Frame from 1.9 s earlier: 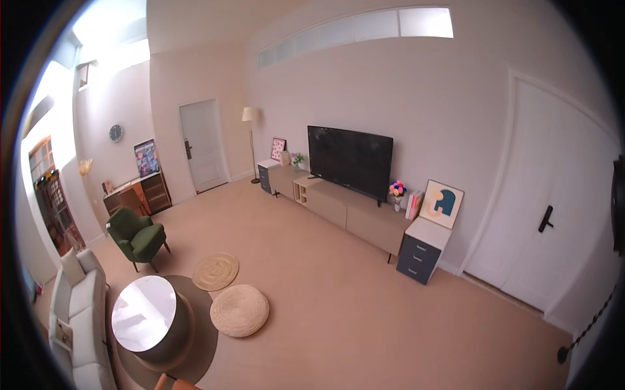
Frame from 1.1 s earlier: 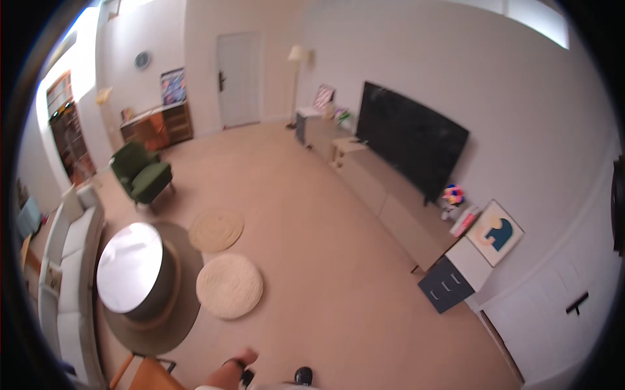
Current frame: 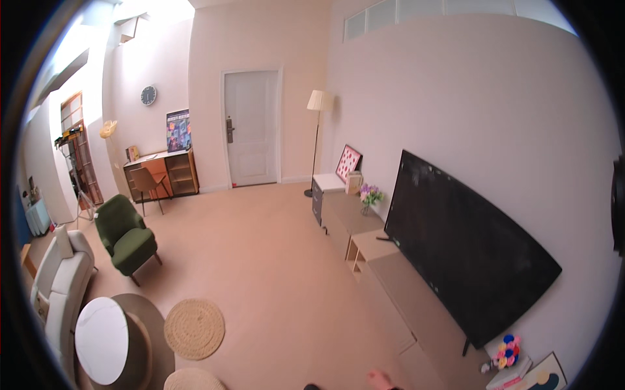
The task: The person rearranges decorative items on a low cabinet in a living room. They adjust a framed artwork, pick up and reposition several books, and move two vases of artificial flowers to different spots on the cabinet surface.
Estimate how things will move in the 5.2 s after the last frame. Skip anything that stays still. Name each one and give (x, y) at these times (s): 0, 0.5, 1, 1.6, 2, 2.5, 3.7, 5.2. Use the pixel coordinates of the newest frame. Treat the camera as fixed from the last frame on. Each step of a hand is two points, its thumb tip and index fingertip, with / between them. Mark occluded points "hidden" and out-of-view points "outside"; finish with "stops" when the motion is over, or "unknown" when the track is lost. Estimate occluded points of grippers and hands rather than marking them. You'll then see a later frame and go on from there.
left hand: outside (256, 319)/(255, 319) (241, 297)/(243, 301) (227, 255)/(224, 256) (262, 211)/(261, 214) (288, 178)/(288, 180) (342, 156)/(345, 156) (345, 152)/(346, 156)
right hand: (369, 376)/(370, 376) (386, 377)/(384, 381) (336, 267)/(338, 269) (330, 240)/(332, 244) (330, 244)/(331, 248) (346, 193)/(345, 196) (358, 171)/(362, 173) (360, 166)/(362, 171)

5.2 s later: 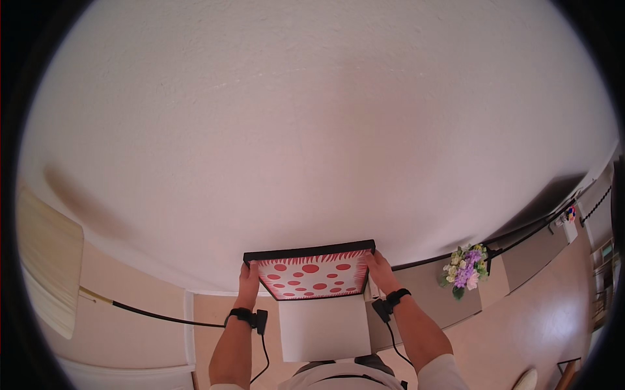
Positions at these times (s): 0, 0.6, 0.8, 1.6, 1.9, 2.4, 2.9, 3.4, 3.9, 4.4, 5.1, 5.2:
yellow-green and white book: (370, 283) (370, 283) (370, 283) (387, 288) (401, 319) (325, 340) (318, 345) (315, 342) stops
pale pink book: (378, 281) (378, 281) (378, 281) (402, 281) (415, 308) (328, 330) (321, 336) stops
left hand: (253, 262)/(255, 259) (242, 276)/(239, 273) (248, 315)/(251, 317) outside (302, 368)/(296, 368) (311, 333)/(306, 328) (309, 338)/(302, 329) (308, 338)/(295, 323) (309, 347)/(302, 328) stops
right hand: (369, 253)/(367, 252) (378, 267)/(386, 263) (380, 295)/(400, 287) (396, 298)/(411, 281) (416, 327)/(427, 305) (342, 347)/(338, 323) (332, 357)/(333, 334) (330, 362)/(335, 334) (338, 362)/(339, 336) outside unknown

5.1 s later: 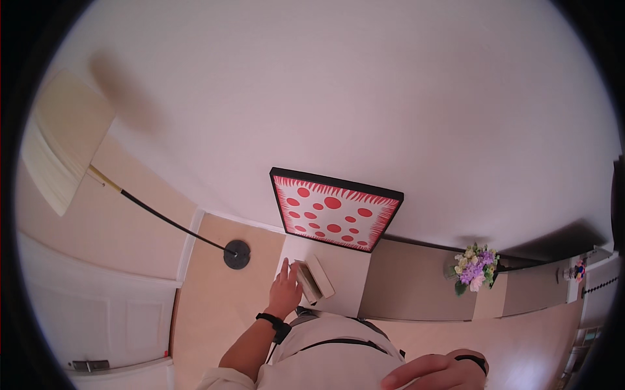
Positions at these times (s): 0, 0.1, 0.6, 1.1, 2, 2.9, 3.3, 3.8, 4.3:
yellow-green and white book: (307, 282) (308, 281) (307, 283) (305, 282) (291, 287) (344, 354) (345, 379) (357, 375) (371, 377)
left hand: (300, 285)/(296, 264) (300, 283)/(298, 262) (292, 282)/(299, 261) (277, 287)/(282, 265) (275, 295)/(274, 285) (294, 359)/(292, 341) (308, 350)/(310, 337) (305, 366)/(305, 347) outside/(336, 371)
right hand: outside outside (352, 298)/(344, 278) (332, 304)/(341, 280) (342, 321)/(354, 301) (381, 370)/(389, 345) outside/(381, 378) (411, 386)/(408, 360) (409, 343)/(391, 340)

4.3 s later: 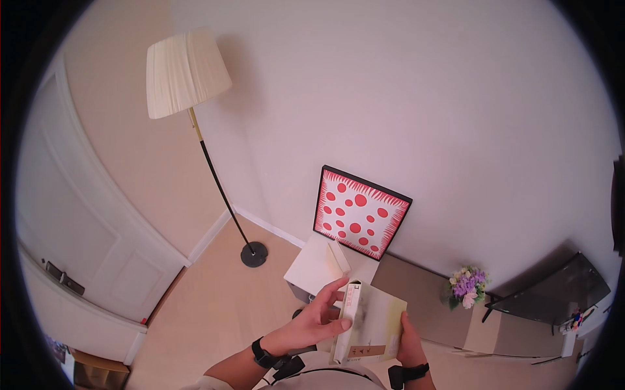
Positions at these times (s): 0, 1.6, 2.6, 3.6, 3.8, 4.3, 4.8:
yellow-green and white book: (370, 323) (379, 341) (369, 322) (395, 261) (391, 255) stops
left hand: (350, 323)/(348, 282) (377, 336)/(379, 295) (344, 327)/(357, 316) (278, 282)/(277, 276) (270, 280)/(268, 275) (269, 283)/(267, 279) (267, 286)/(265, 282)
right hand: (405, 314)/(389, 313) (399, 320)/(382, 320) (384, 342)/(394, 317) (391, 276)/(394, 279) (385, 271)/(390, 274) (385, 264)/(390, 267) (383, 270)/(389, 275)

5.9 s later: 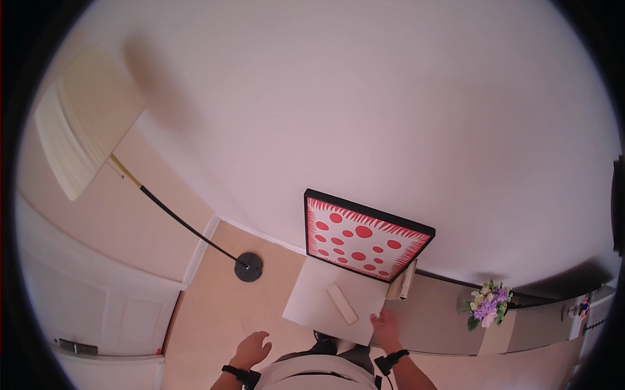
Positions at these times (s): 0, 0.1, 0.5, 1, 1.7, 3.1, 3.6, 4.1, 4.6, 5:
pale pink book: (343, 303) (343, 303) (352, 311) (365, 364) outside outside outside outside (403, 370) (422, 300)
left hand: (270, 344)/(267, 336) (274, 343)/(271, 334) (287, 341)/(285, 332) (337, 366)/(342, 346) outside outside outside outside (278, 363)/(280, 362) (260, 389)/(259, 387)
right hand: (369, 317)/(382, 311) (352, 321)/(369, 305) (373, 316)/(380, 307) (398, 347)/(385, 347) outside outside outside outside (412, 380)/(414, 377) (415, 318)/(421, 319)

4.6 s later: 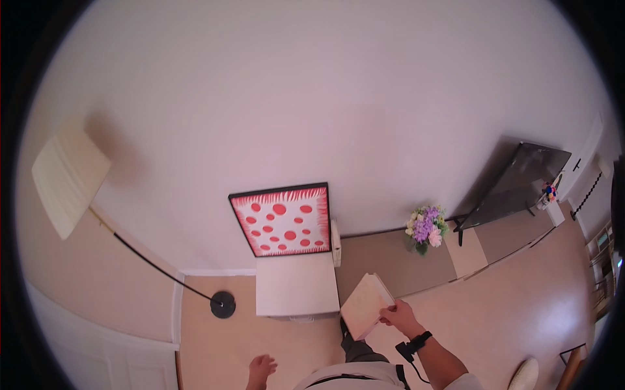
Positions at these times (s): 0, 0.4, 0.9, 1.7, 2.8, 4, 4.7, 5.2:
pale pink book: (367, 306) (358, 252) (344, 245) (341, 239) (342, 244) stops
left hand: (266, 357)/(270, 358) outside outside outside (284, 388)/outside (286, 389)/outside outside (285, 382)/(287, 383)
right hand: (382, 311)/(385, 310) (360, 268)/(367, 268) (346, 263)/(354, 261) (351, 248)/(350, 248) (349, 253)/(352, 255) (350, 252)/(352, 253) (352, 252)/(353, 259) (402, 316)/(403, 323)

